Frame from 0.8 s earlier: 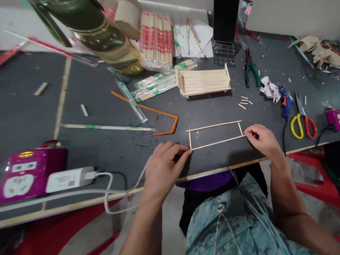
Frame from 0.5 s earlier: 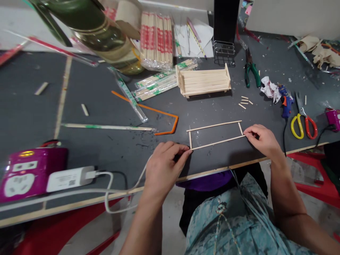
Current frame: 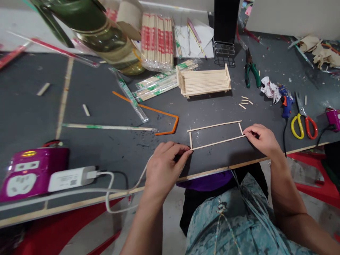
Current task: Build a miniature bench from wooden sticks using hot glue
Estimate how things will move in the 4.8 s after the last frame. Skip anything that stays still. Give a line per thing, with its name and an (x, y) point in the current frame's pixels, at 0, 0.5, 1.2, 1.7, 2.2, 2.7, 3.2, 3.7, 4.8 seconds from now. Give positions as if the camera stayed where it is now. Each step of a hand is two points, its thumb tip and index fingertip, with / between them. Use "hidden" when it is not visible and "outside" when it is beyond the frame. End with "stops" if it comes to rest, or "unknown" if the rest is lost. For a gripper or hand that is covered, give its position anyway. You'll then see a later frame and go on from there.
left hand: (190, 150)/(189, 152) (190, 150)/(189, 151) (191, 149)/(191, 151) (189, 147)/(190, 147) (213, 145)/(209, 125) (195, 150)/(190, 129) (191, 148)/(189, 130) (191, 147)/(190, 131) (195, 149)/(189, 147)
right hand: (246, 133)/(243, 136) (247, 136)/(247, 134) (245, 135)/(244, 137) (246, 130)/(243, 130) (242, 126)/(238, 117) (241, 139)/(238, 120) (241, 136)/(238, 121) (240, 136)/(237, 122) (243, 136)/(244, 134)

